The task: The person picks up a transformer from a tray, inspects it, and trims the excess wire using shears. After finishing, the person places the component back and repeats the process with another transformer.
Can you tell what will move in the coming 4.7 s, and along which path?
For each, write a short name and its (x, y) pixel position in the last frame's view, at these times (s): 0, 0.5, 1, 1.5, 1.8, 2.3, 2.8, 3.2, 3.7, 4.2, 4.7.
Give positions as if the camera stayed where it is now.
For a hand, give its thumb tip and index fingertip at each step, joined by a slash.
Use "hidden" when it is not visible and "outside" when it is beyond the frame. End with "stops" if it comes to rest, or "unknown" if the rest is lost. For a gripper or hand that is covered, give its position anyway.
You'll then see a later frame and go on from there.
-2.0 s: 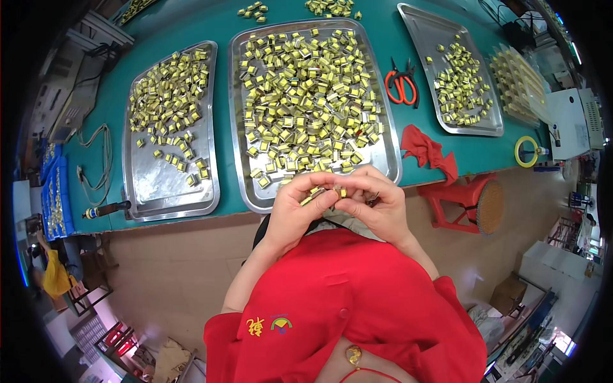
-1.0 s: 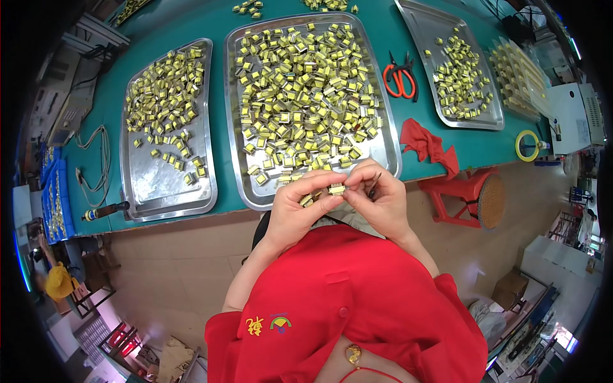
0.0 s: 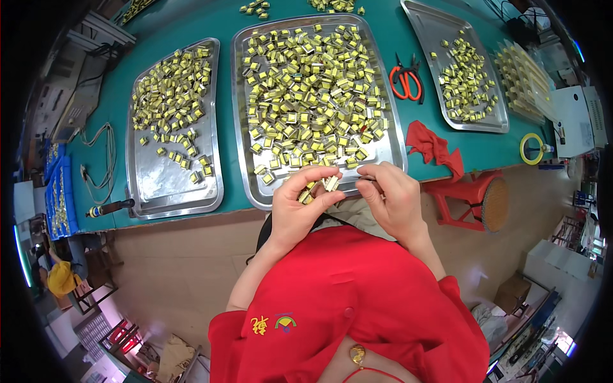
dark metal tweezers: (369, 178) (359, 186) (357, 188) (357, 188) (358, 189) (390, 166) (373, 158) (379, 160) (390, 166) (390, 172) (392, 180)
yellow transformer: (331, 183) (334, 190) (335, 191) (336, 190) (335, 191) (315, 175) (316, 179) (315, 179) (188, 137) hidden hidden
handful of yellow transformers: (308, 193) (311, 197) (312, 198) (312, 198) (312, 199) (298, 189) (298, 191) (296, 187) (187, 153) hidden hidden
yellow transformer: hidden hidden hidden hidden hidden hidden hidden hidden (379, 163) (376, 162) (356, 189)
left hand: (338, 196)/(334, 173) (345, 202)/(336, 181) (346, 203)/(337, 183) (347, 204)/(339, 184) (347, 204)/(339, 185) (317, 184)/(319, 164) (321, 187)/(319, 160) (322, 189)/(319, 167) (198, 141)/(189, 129) (291, 175)/(287, 149) (348, 199)/(350, 177)
right hand: (360, 182)/(366, 172) (353, 187)/(365, 179) (355, 188)/(368, 182) (356, 190)/(368, 184) (357, 190)/(368, 183) (376, 170)/(386, 161) (369, 162)/(373, 151) (378, 165)/(381, 155) (381, 165)/(384, 157) (381, 168)/(379, 156) (364, 195)/(361, 174)

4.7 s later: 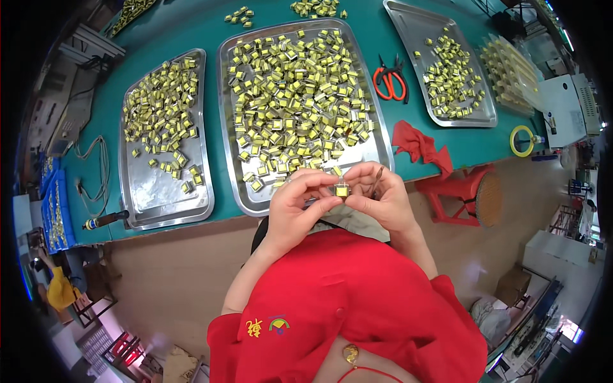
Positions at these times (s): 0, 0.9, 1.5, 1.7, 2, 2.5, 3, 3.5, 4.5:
dark metal tweezers: (376, 180) (370, 186) (358, 175) (349, 172) (368, 176) (371, 178) (370, 186) (369, 184) (374, 173)
yellow transformer: (342, 191) (334, 188) (316, 180) (299, 169) (301, 193) (303, 195) (307, 195) (304, 196) (297, 191)
yellow transformer: hidden hidden (335, 171) (336, 172) (341, 181) (335, 186) (333, 184) (326, 186) (309, 179)
left hand: (335, 202)/(335, 180) (323, 189)/(331, 172) (317, 189)/(316, 167) (302, 178)/(299, 156) (327, 195)/(326, 168) (330, 198)/(328, 179) (328, 193)/(332, 173) (326, 194)/(331, 172) (319, 190)/(315, 165)
right hand: (349, 197)/(346, 176) (339, 198)/(340, 174) (347, 180)/(351, 165) (342, 178)/(345, 164) (346, 187)/(341, 171) (345, 195)/(343, 176) (340, 200)/(337, 176) (342, 193)/(341, 175) (348, 183)/(345, 167)

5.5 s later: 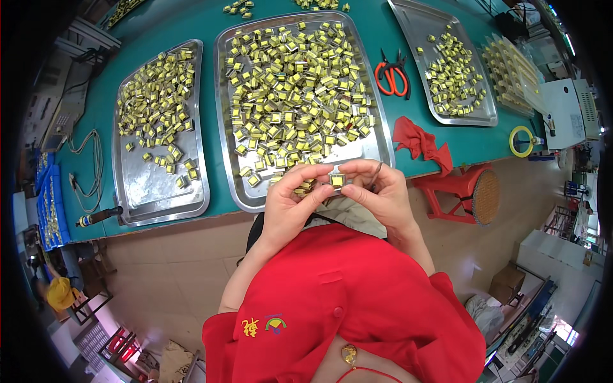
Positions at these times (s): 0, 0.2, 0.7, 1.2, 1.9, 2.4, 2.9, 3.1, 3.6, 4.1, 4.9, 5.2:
dark metal tweezers: (374, 176) (370, 189) (369, 188) (355, 148) (377, 169) (376, 177) (375, 179) (373, 183) (373, 179) (372, 180) (344, 179) (345, 181)
yellow transformer: (337, 180) (337, 182) (331, 183) (317, 178) (312, 184) (315, 187) (318, 184) (318, 185) (319, 186) (319, 186) hidden hidden
yellow transformer: hidden hidden hidden hidden (345, 176) (342, 181) (341, 178) (339, 179) (334, 180) (335, 183) (319, 178) (322, 180)
left hand: (327, 190)/(329, 169) (328, 187)/(334, 168) (330, 189)/(335, 170) (322, 188)/(322, 168) (325, 190)/(326, 170) (332, 193)/(331, 173) (331, 187)/(335, 168) (327, 183)/(337, 168) (333, 190)/(336, 170) (334, 193)/(337, 174) (312, 183)/(320, 164) (313, 185)/(322, 165)
right hand: (346, 192)/(342, 169) (337, 195)/(336, 167) (339, 194)/(340, 173) (348, 152)/(354, 139) (353, 179)/(346, 162) (347, 194)/(344, 168) (343, 191)/(344, 166) (341, 192)/(343, 168) (341, 192)/(344, 174) (343, 190)/(345, 178) (333, 191)/(367, 178) (330, 192)/(369, 183)

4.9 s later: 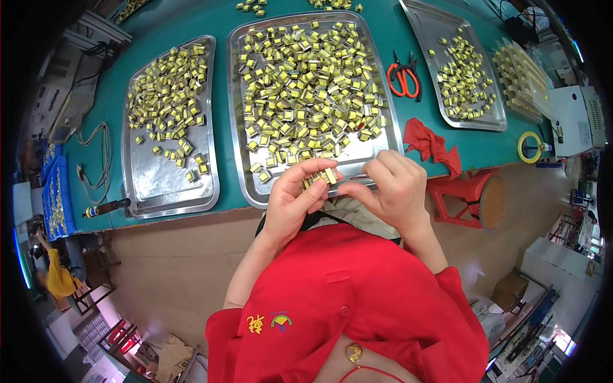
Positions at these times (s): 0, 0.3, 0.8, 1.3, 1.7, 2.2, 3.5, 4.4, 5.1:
dark metal tweezers: (354, 178) (355, 180) (355, 184) (356, 183) (398, 186) (404, 173) (393, 133) (381, 123) (392, 199)
yellow transformer: (329, 176) (332, 179) (333, 180) (335, 179) (217, 133) hidden hidden hidden hidden
yellow transformer: hidden hidden hidden hidden hidden hidden hidden (374, 127) (358, 201)
left hand: (323, 181)/(331, 163) (323, 183)/(332, 164) (324, 185)/(334, 165) (327, 183)/(337, 164) (222, 140)/(215, 123) (167, 126)/(160, 114) (349, 177)/(359, 164) (318, 176)/(327, 162) (354, 211)/(355, 191)
right hand: (343, 190)/(377, 178) (340, 191)/(379, 183) (341, 191)/(379, 188) (344, 188)/(379, 186) (379, 184)/(389, 189) (386, 169)/(389, 172) (395, 127)/(379, 128) (371, 137)/(379, 127) (367, 209)/(363, 184)

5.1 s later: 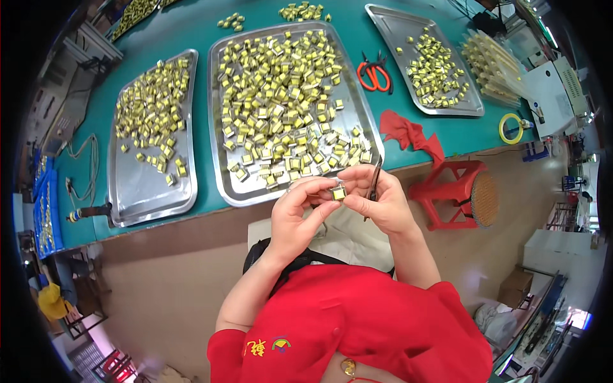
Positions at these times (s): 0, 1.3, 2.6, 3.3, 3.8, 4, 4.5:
dark metal tweezers: (374, 186) (369, 207) (370, 209) (376, 209) (371, 211) (372, 208) (388, 177)
yellow transformer: (338, 192) (340, 207) (340, 212) (344, 206) (340, 210) (340, 208) (332, 214)
yellow transformer: hidden hidden hidden hidden hidden (366, 145) (363, 160)
left hand: (335, 205)/(333, 183) (338, 219)/(333, 198) (331, 214)/(334, 204) (338, 216)/(337, 199) (330, 209)/(345, 199) (330, 207)/(345, 199) (324, 205)/(343, 202)
right hand: (348, 200)/(342, 175) (345, 212)/(342, 192) (344, 220)/(341, 200) (348, 215)/(349, 193) (342, 219)/(344, 197) (342, 218)/(345, 197) (360, 176)/(367, 162)

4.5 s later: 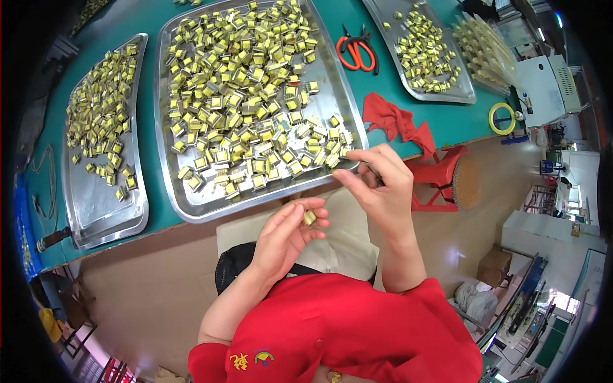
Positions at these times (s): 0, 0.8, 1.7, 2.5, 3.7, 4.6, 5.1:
dark metal tweezers: (375, 174) (366, 203) (361, 213) (385, 191) (364, 213) stops
yellow transformer: (309, 217) (297, 222) (297, 222) (301, 223) hidden (301, 219) (306, 232)
yellow transformer: (346, 152) (322, 208) (324, 205) (323, 210) (300, 219) (301, 217) hidden
yellow transformer: (332, 161) (332, 161) (332, 161) (332, 161) (326, 214) stops
left hand: (300, 207)/(321, 202) (317, 219)/(322, 197) (318, 215)/(320, 197) (319, 218)/(327, 196) (317, 219)/(326, 202) (318, 216)/(324, 199) (307, 209)/(325, 199)
right hand: (342, 173)/(351, 156) (331, 223)/(333, 198) (329, 220)/(331, 195) (351, 196)/(355, 176) (334, 223)/(337, 203) (325, 227)/(327, 206) (329, 225)/(331, 203)

